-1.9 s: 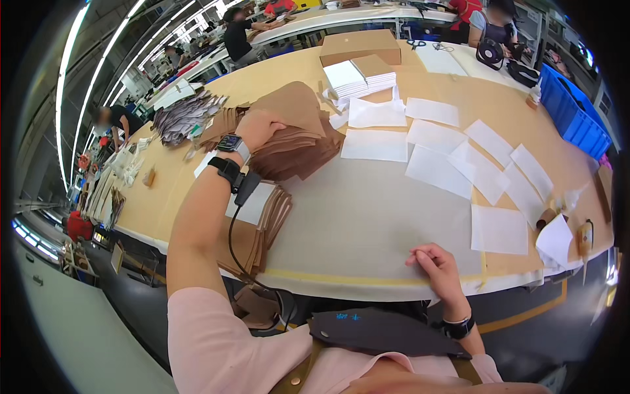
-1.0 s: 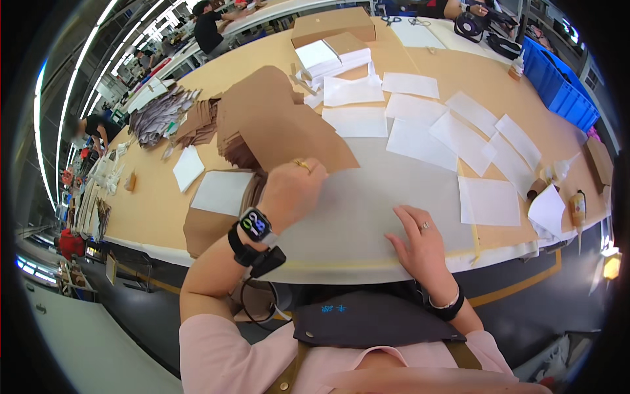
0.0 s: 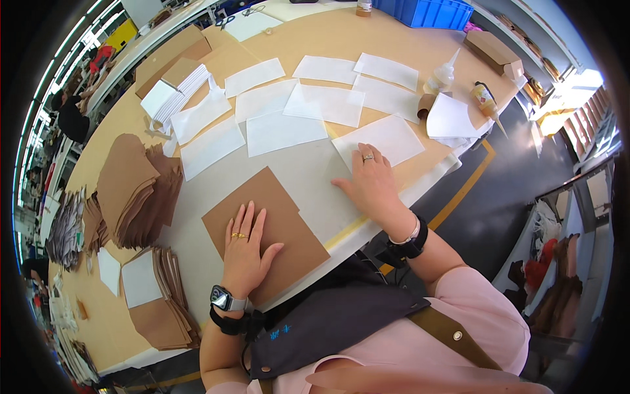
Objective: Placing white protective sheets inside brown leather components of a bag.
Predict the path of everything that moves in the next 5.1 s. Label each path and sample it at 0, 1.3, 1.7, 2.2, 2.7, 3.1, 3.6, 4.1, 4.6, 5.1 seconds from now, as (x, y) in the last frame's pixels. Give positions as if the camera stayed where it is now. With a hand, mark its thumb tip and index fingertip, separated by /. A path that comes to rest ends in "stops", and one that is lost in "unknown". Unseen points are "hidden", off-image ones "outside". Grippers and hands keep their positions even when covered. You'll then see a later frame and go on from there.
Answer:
white protective sheet: (380, 144) (266, 266) (236, 236) (237, 218) (247, 214) (234, 217) (234, 217) (234, 215) stops
left hand: (280, 244)/(263, 211) (275, 267)/(275, 257) (250, 256)/(252, 238) (218, 228)/(218, 222) (213, 230)/(209, 225) stops
right hand: (338, 177)/(352, 155) (302, 234)/(281, 191) (280, 224)/(264, 211) (276, 192)/(275, 191) (278, 191)/(278, 191) (276, 192)/(276, 191) (277, 193)/(277, 192) (276, 194)/(277, 194) (279, 185)/(293, 193) (284, 186)/(298, 193)

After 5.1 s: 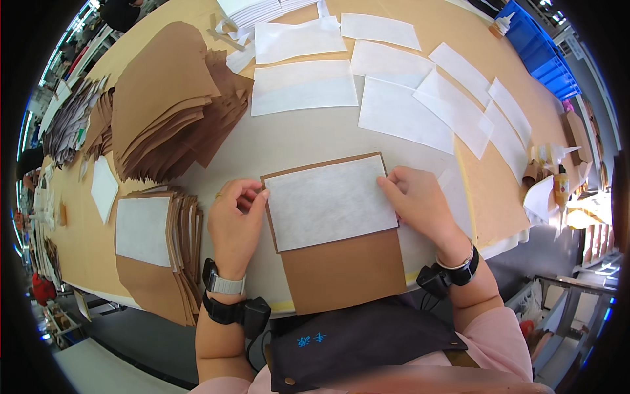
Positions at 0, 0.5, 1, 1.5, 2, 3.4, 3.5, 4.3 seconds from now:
left hand: (265, 193)/(258, 188) (263, 195)/(256, 188) (262, 193)/(256, 188) (262, 191)/(255, 187) (263, 190)/(262, 181) (259, 182)/(258, 176) (257, 182)/(256, 176) (268, 209)/(257, 187)
right hand: (382, 181)/(392, 196) (380, 180)/(389, 196) (379, 180)/(387, 196) (385, 179)/(400, 190) (399, 167)/(381, 149) (400, 161)/(377, 142) (399, 161)/(377, 142) (396, 199)/(398, 171)

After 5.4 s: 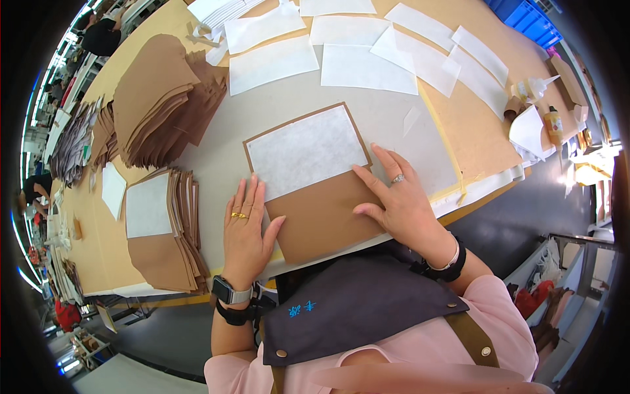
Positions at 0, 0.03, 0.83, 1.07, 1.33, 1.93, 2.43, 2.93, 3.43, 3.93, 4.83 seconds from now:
brown leather panel: (315, 184) (315, 184) (315, 184) (315, 184) (315, 184) (315, 184) (315, 184) (315, 184) (315, 184) (310, 188) (163, 223)
white protective sheet: (306, 152) (306, 152) (306, 152) (306, 152) (306, 152) (306, 152) (306, 152) (306, 152) (306, 152) (297, 165) (157, 196)
left hand: (279, 218)/(260, 183) (279, 219)/(259, 183) (280, 218)/(267, 181) (280, 219)/(267, 185) (280, 219)/(267, 185) (271, 215)/(262, 183) (296, 201)/(271, 161) (328, 166)/(303, 128) (247, 196)/(227, 176) (268, 202)/(257, 192) (139, 209)/(143, 209)
right hand: (359, 210)/(356, 170) (359, 210)/(356, 170) (360, 208)/(362, 168) (358, 206)/(363, 167) (331, 197)/(336, 147) (359, 167)/(363, 126) (356, 161)/(362, 123) (343, 177)/(338, 142) (335, 232)/(324, 187) (354, 211)/(330, 198) (354, 197)/(342, 172)

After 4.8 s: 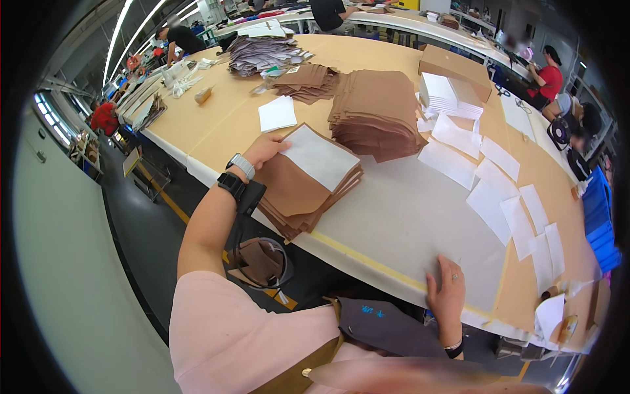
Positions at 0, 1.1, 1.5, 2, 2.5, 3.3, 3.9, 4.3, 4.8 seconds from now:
brown leather panel: (374, 97) (380, 89) (387, 92) (398, 153) (410, 239) (421, 243) (423, 252) stops
white protective sheet: (519, 227) (519, 227) (519, 227) (519, 227) (519, 227) (522, 226) (523, 224) (521, 214) (565, 234)
left hand: (291, 146)/(289, 149) (380, 107)/(378, 105) (378, 96)/(377, 102) (404, 195)/(411, 192) (413, 252)/(426, 225) (418, 250)/(431, 220) (486, 233)/(493, 215) (487, 215)/(489, 205) (486, 215)/(490, 203)
right hand: (431, 277)/(441, 255) (438, 275)/(445, 261) (439, 273)/(446, 259) (433, 269)/(457, 244) (426, 287)/(428, 275) (497, 233)/(498, 231) (512, 224)/(513, 225) (519, 224)/(519, 224) (576, 233)/(573, 233)

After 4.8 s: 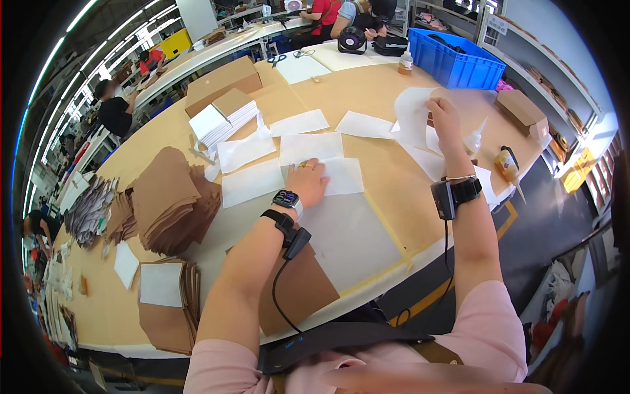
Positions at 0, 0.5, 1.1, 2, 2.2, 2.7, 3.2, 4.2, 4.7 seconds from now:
brown leather panel: (290, 284) (290, 284) (290, 284) (290, 284) (290, 284) (290, 284) (290, 284) (290, 284) (277, 274)
white protective sheet: (412, 116) (386, 131) (381, 164) (308, 184) (292, 202) (266, 226) (233, 253) (247, 243) (294, 180)
left hand: (325, 181)/(321, 167) (314, 179)/(311, 177) (381, 142)/(350, 136) (289, 182)/(282, 163) (270, 204)/(261, 183) (304, 262)/(273, 219) (212, 245)/(254, 238) (239, 264)/(237, 255) (272, 268)/(262, 248)
right hand: (425, 102)/(422, 105) (392, 125)/(391, 126) (373, 160)/(372, 155) (406, 167)/(403, 158) (386, 169)/(386, 157) (266, 223)/(273, 209) (247, 243)/(244, 224) (297, 230)/(296, 225) (330, 172)/(328, 166)

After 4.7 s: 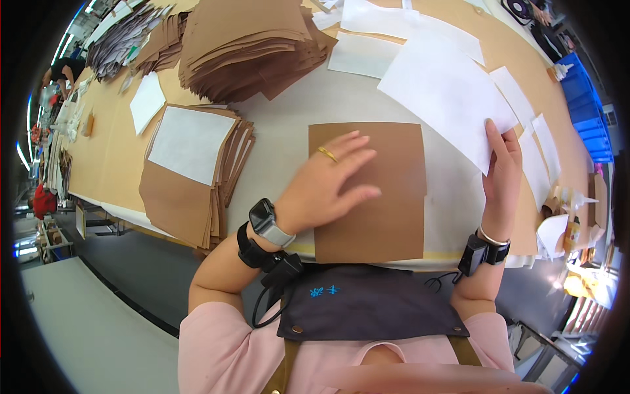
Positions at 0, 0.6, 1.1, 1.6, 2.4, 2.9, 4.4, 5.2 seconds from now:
white protective sheet: (445, 97) (421, 108) (388, 145) (379, 163) (379, 163) (380, 165) (375, 167) (373, 166)
right hand: (488, 122)/(483, 111) (464, 124)/(459, 115) (431, 143)/(422, 134) (417, 156)/(411, 146) (417, 156)/(411, 148) (417, 158)/(410, 150) (423, 153)/(428, 168) (425, 156)/(434, 168)

